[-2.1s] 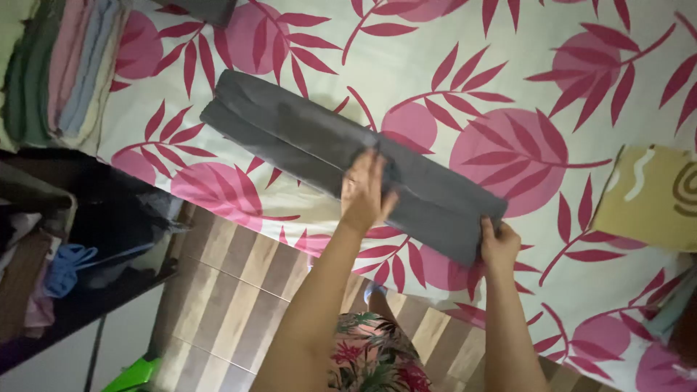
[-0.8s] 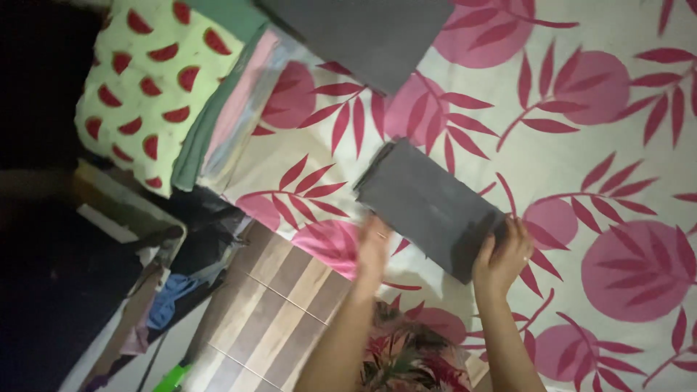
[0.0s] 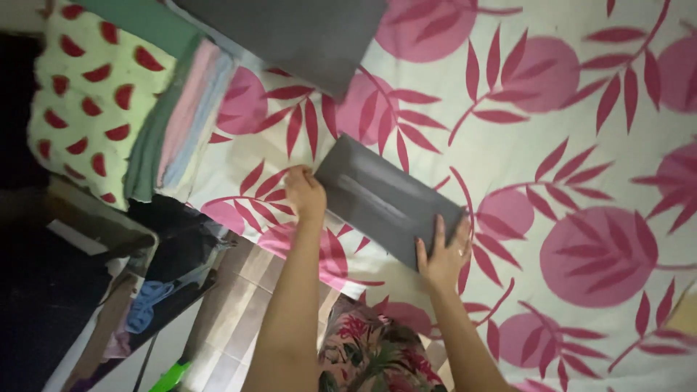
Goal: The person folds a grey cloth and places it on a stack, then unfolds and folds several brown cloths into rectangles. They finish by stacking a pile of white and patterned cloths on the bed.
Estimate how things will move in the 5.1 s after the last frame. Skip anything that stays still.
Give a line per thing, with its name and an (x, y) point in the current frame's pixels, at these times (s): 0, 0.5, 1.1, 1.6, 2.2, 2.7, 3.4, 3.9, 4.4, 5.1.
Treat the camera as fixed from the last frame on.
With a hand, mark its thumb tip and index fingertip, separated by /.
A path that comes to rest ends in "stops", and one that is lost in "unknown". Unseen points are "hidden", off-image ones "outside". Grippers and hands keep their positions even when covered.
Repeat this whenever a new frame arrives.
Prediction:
grey cloth: (390, 201) (402, 199) (290, 19) (287, 18) (289, 16) (297, 18) (301, 23) outside outside outside
stack of folded grey cloths: (292, 35) (292, 35) (292, 36) (292, 38) (291, 35) (298, 34) (301, 37) outside outside outside
left hand: (309, 173)/(307, 168) (346, 150)/(338, 151) outside outside outside outside outside outside (329, 222)/(333, 161) outside
right hand: (417, 240)/(439, 214) (441, 233)/(449, 223) (337, 38)/(350, 36) (358, 36)/(352, 57) (302, 21)/outside (321, 22)/outside (345, 12)/(362, 35) outside/(337, 2) (404, 228)/(401, 220) outside

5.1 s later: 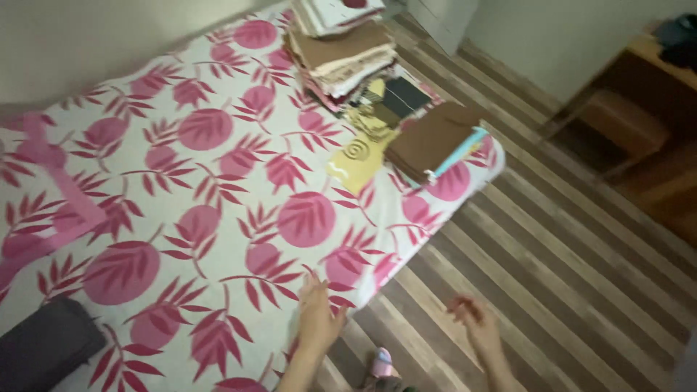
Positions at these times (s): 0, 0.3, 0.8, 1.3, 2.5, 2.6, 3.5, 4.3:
long brown cloth: (433, 139) (433, 139) (433, 139) (433, 139) (435, 129) (431, 131) (422, 149) (422, 158)
left hand: (345, 307)/(324, 280) (407, 272)/(389, 242) (426, 193)/(413, 177) (428, 160)/(413, 153) (423, 130)/(419, 140) (421, 123)/(414, 127) (360, 209)/(367, 206) (375, 186)/(375, 192)
right hand: (459, 308)/(454, 299) (529, 259)/(521, 253) (520, 172)/(515, 171) (466, 140)/(466, 135) (457, 135)/(445, 123) (450, 126)/(442, 120) (394, 180)/(393, 181) (461, 139)/(472, 129)

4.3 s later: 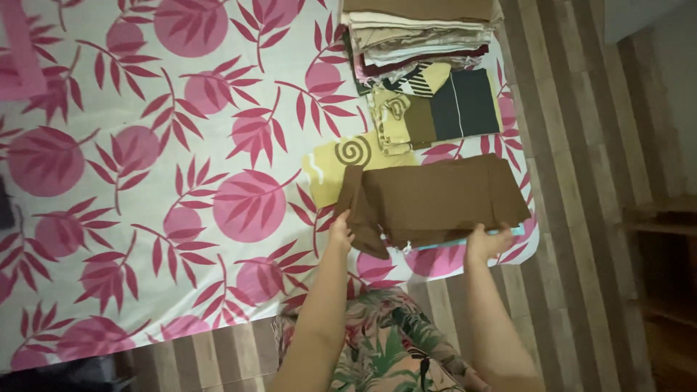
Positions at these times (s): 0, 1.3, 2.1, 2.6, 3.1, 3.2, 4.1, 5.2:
long brown cloth: (433, 200) (372, 190) (194, 222) (223, 233) (231, 234) (227, 233) (170, 243) (175, 241)
left hand: (348, 211)/(349, 211) (206, 235)/(191, 223) outside (117, 281)/(127, 282) (143, 272)/(142, 271) (133, 274)/(122, 279) (147, 248)/(146, 245) (171, 270)/(147, 243)
right hand: (480, 228)/(504, 225) (380, 176)/(387, 161) (352, 199)/(366, 188) (343, 227)/(346, 226) (367, 212)/(367, 205) (362, 209)/(364, 200) (228, 229)/(231, 208) (239, 220)/(246, 213)

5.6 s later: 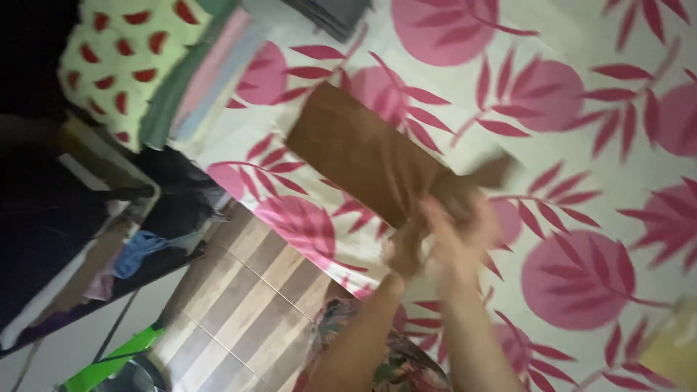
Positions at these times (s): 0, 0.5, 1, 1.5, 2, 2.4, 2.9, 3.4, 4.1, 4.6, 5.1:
long brown cloth: (381, 161) (355, 150) (361, 150) (359, 148) (362, 154) (355, 182) (301, 159) (280, 114) (289, 107) stops
left hand: (416, 235)/(417, 213) (370, 203)/(379, 206) (303, 145)/(299, 143) (299, 142)/(294, 137) (322, 157)/(312, 167) (371, 248)/(365, 237) (268, 234)/(262, 231) (246, 178)/(248, 181) (302, 205)/(275, 212) (537, 333)/(533, 302) outside
right hand: (429, 204)/(450, 187) (419, 169)/(438, 151) (440, 168)/(442, 167) (435, 168)/(444, 170) (437, 172)/(446, 171) (414, 205)/(415, 200) (332, 119)/(340, 112) (351, 91)/(350, 92) (409, 171)/(411, 171) outside outside

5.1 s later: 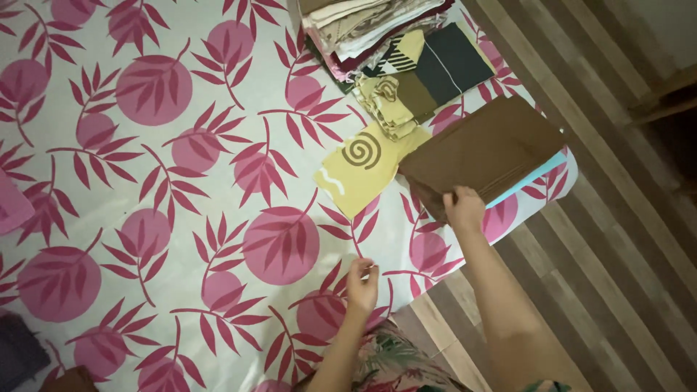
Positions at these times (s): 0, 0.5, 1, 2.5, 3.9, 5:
brown cloth with white string: (482, 156) (428, 198) (308, 274) outside stops
left hand: (376, 267)/(370, 261) (377, 234)/(372, 223) (277, 316)/(273, 307) outside (299, 290)/(286, 280) (366, 260)/(368, 251)
right hand: (447, 192)/(454, 190) (422, 244)/(433, 244) (364, 217)/(364, 212) (76, 363)/(73, 352) (429, 225)/(444, 212) (442, 217)/(439, 204)

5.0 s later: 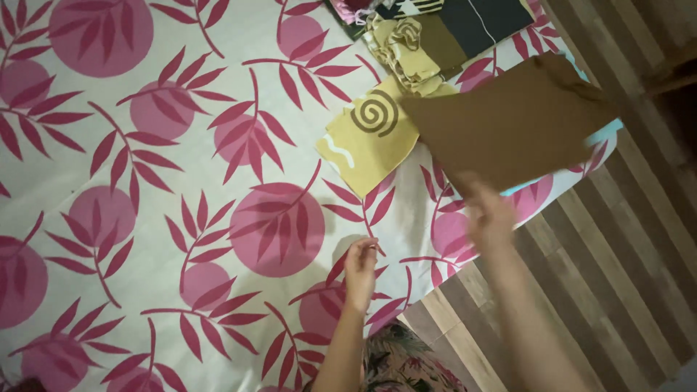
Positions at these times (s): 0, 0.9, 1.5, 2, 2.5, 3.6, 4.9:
wide brown cloth: (506, 125) (252, 261) (260, 259) (256, 261) (288, 241) (256, 270) (278, 297)
left hand: (374, 253)/(376, 241) (231, 315)/(228, 305) (231, 318)/(232, 311) (147, 345)/(112, 358) (200, 302)/(177, 302) (142, 381)/(135, 361) outside/(118, 391)
right hand: (472, 201)/(469, 185) (241, 323)/(245, 308) (264, 272)/(267, 263) (383, 183)/(379, 172) (421, 174)/(414, 164) (399, 215)/(398, 208) (416, 193)/(422, 194)

